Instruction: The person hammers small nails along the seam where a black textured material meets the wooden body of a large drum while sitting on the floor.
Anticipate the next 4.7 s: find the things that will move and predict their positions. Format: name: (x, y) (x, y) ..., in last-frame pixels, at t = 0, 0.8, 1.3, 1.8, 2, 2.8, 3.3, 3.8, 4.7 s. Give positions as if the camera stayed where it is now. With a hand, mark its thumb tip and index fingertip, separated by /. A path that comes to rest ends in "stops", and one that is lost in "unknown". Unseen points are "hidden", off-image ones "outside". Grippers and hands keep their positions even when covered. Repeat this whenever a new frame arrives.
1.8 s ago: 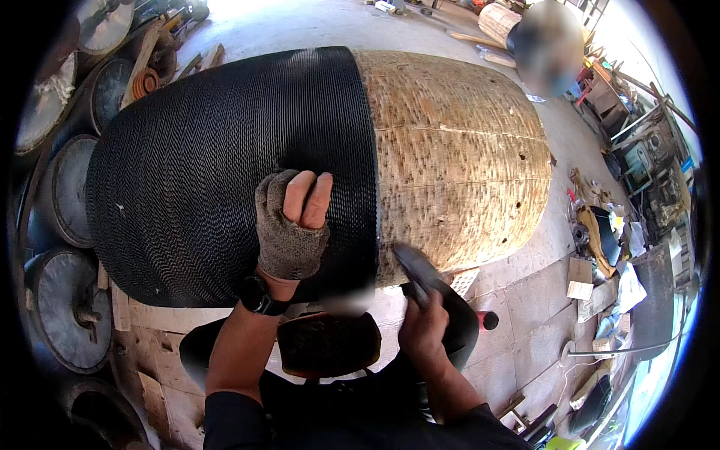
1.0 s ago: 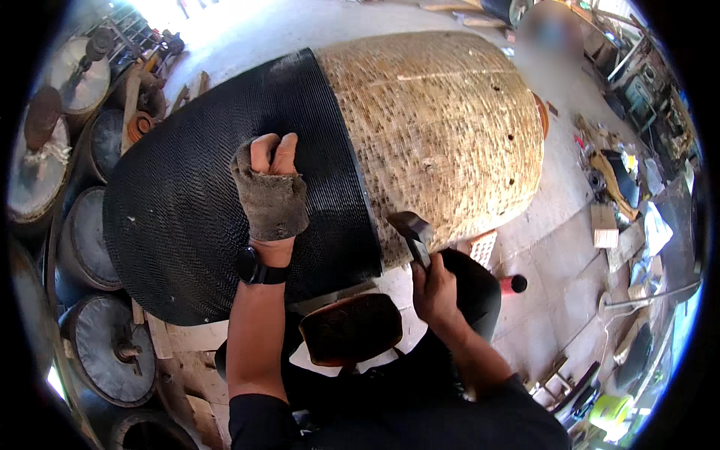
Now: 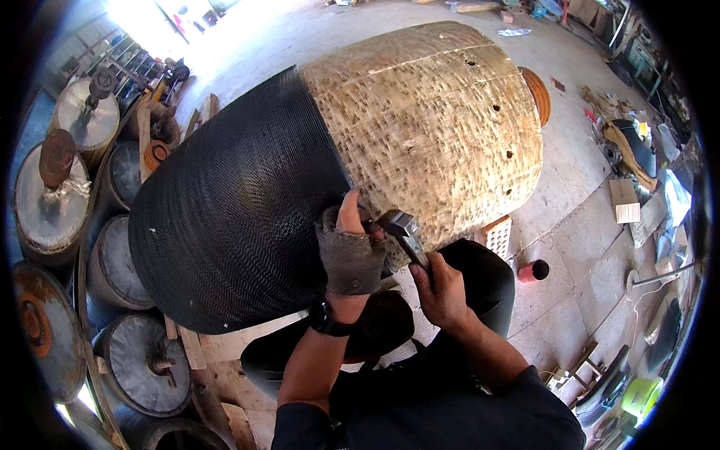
steel hammer: (406, 237) (407, 235) (435, 250) (470, 276) (426, 242) (430, 241) (454, 260) (423, 237) (433, 270)
large wooden drum half covered in black: (335, 174) (335, 174) (335, 174) (335, 174) (335, 174) (335, 174) (335, 174) (330, 179) (338, 198)
left hand: (373, 233)/(355, 192) (395, 284)/(383, 261) (409, 324)/(406, 314) (410, 322)/(408, 314) (410, 317)/(406, 313) (406, 315)/(402, 315) (344, 256)/(342, 239) (313, 218)/(309, 196) (348, 241)/(343, 226)
right hand: (415, 269)/(423, 267) (418, 270)/(427, 259) (431, 269)/(430, 267) (432, 273)/(431, 274) (424, 272)/(428, 270) (430, 268)/(432, 268) (430, 270)/(436, 263) (421, 268)/(429, 259) (433, 300)/(443, 299)

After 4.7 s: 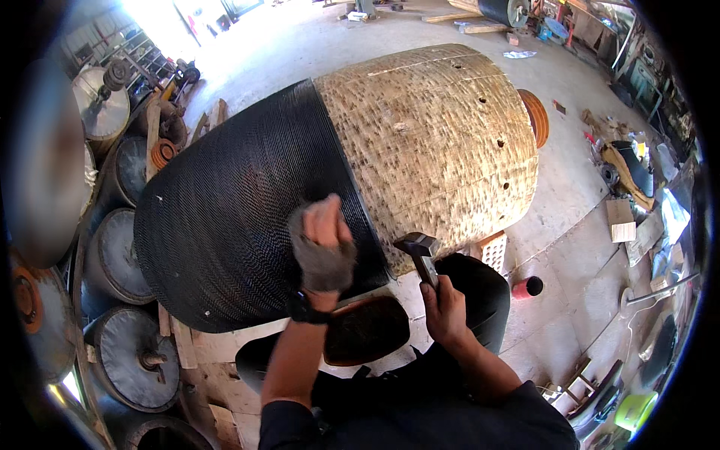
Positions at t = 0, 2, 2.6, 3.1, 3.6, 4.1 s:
steel hammer: (422, 258) (410, 246) (445, 267) (409, 249) (420, 251) (446, 269)
left hand: (338, 216)/(334, 199) (399, 309)/(396, 291) (401, 331)/(396, 322) (404, 334)/(398, 323) (397, 322)/(392, 311) (341, 246)/(335, 236)
right hand: (421, 288)/(431, 289) (419, 280)/(427, 267) (429, 282)/(428, 275) stops

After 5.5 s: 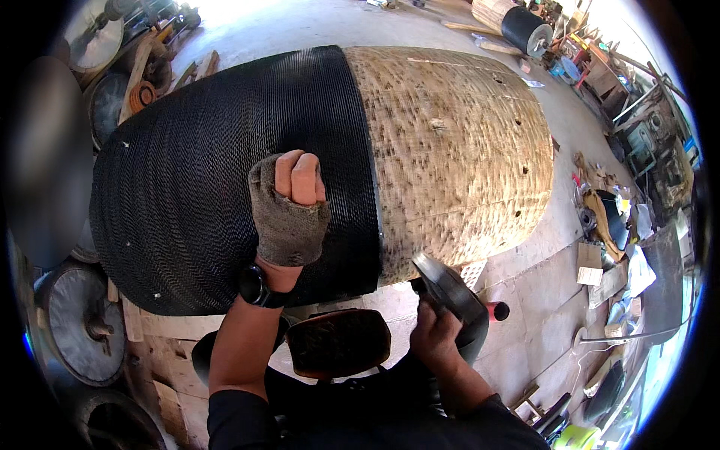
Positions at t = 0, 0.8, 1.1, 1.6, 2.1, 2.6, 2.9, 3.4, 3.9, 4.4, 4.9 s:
steel hammer: (443, 291) (414, 280) (418, 285) (420, 285) (415, 289) (415, 289) (416, 287) (415, 286) (414, 285) (412, 293) (413, 300)
large wooden drum half covered in black: (326, 174) (341, 198) (354, 206) (354, 206) (354, 206) (354, 206) (354, 206) (345, 197) (338, 194) (337, 197) (333, 199)
left hand: (310, 172)/(314, 157) (306, 154)/(312, 141) (361, 248)/(365, 239) (379, 288)/(384, 274) (379, 285)/(383, 267) (376, 281)/(379, 261) (376, 281)/(379, 260) (347, 259)/(347, 246) (348, 255)/(356, 243) (349, 250)/(357, 238) (362, 271)/(367, 260)
right hand: (416, 296)/(427, 291) (413, 309)/(419, 311) (417, 313)/(421, 317) (416, 313)/(421, 318) (415, 315)/(417, 320) (414, 316)/(417, 320) (415, 315)/(417, 320) (413, 314)/(415, 319) (411, 313)/(415, 320) (407, 321)/(413, 325) (408, 326)/(414, 329)

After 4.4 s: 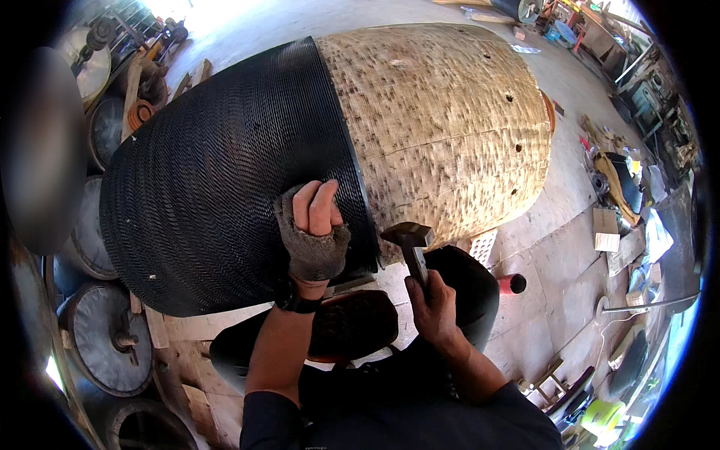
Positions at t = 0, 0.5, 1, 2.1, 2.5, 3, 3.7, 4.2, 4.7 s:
steel hammer: (413, 250) (414, 258) (430, 248) (422, 248) (414, 242) (457, 274) (495, 305) (413, 244) (457, 265)
left hand: (331, 199)/(335, 183) (346, 220)/(346, 204) (377, 247)/(373, 220) (382, 238)/(364, 193) (379, 243)/(356, 200) (387, 332)/(387, 318) (386, 338)/(387, 323) (327, 224)/(322, 209) (317, 200)/(325, 178)
right hand: (410, 281)/(417, 286) (411, 287)/(419, 291) (422, 279)/(429, 282) (416, 279)/(426, 269) (420, 279)/(426, 274) (429, 284)/(429, 278) (442, 299)/(435, 291) (418, 284)/(421, 281) (433, 287)/(430, 281)

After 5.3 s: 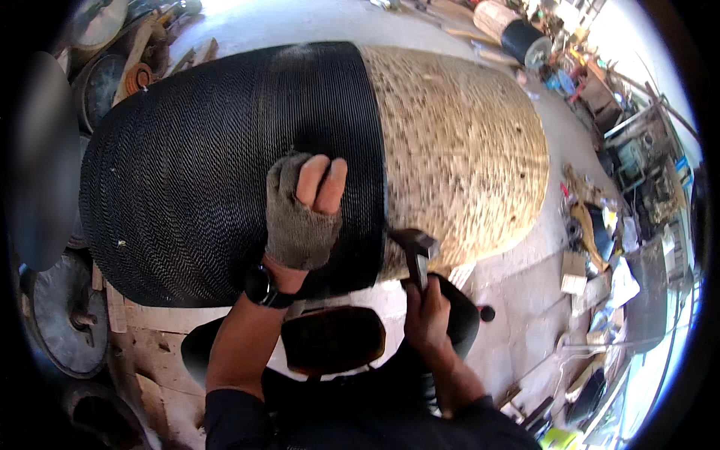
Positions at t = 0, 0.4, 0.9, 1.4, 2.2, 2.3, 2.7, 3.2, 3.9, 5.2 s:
steel hammer: (415, 255) (429, 268) (418, 275) (437, 302) (405, 313) (412, 315) (423, 306) (408, 288) (421, 299) (425, 304)
large wooden drum half covered in black: (319, 171) (321, 172) (328, 190) (331, 200) (328, 198) (326, 191) stops
left hand: (330, 184)/(341, 161) (326, 178)/(339, 153) (317, 157)/(324, 143) (311, 151)/(321, 137) (312, 158)/(324, 136) (332, 192)/(342, 170) (373, 278)/(384, 257) (383, 276)/(387, 239) (375, 311)/(374, 284) (369, 337)/(370, 325)
right hand: (410, 289)/(419, 286) (415, 298)/(423, 288) (409, 307)/(411, 309) (445, 317)/(457, 313) (407, 322)/(416, 320) (421, 329)/(431, 327) (420, 335)/(425, 335) (414, 319)/(418, 311) stops

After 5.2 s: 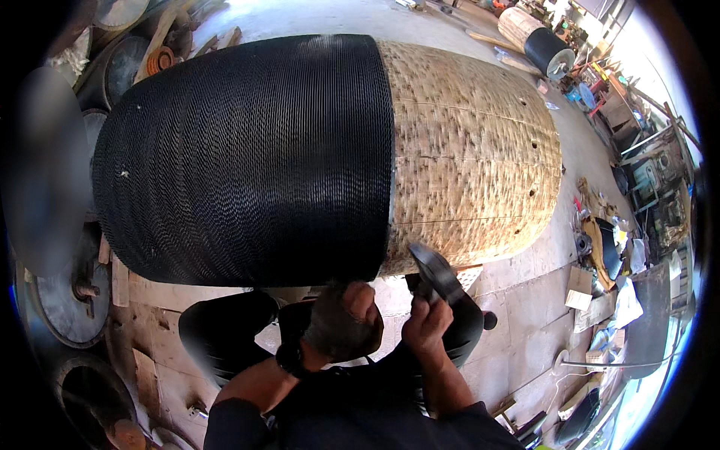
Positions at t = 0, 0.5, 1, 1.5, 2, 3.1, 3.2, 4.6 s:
steel hammer: (431, 278) (418, 258) (468, 319) (415, 271) (414, 286) (451, 313) (450, 315) (460, 327)
large wooden drum half covered in black: (333, 159) (335, 160) (338, 164) (340, 176) stops
left hand: (368, 308)/(370, 293) (337, 193)/(351, 171) (331, 180)/(344, 166) (314, 170)/(334, 147) (375, 275)/(390, 247) (380, 308)/(387, 285) (378, 317)/(386, 296) (352, 296)/(351, 287)
right hand: (415, 295)/(421, 284) (416, 295)/(420, 290) (429, 308)/(425, 301) (411, 298)/(415, 300) (406, 315)/(413, 315) (430, 328)/(436, 319) (424, 324)/(430, 318) (423, 327)/(426, 322)

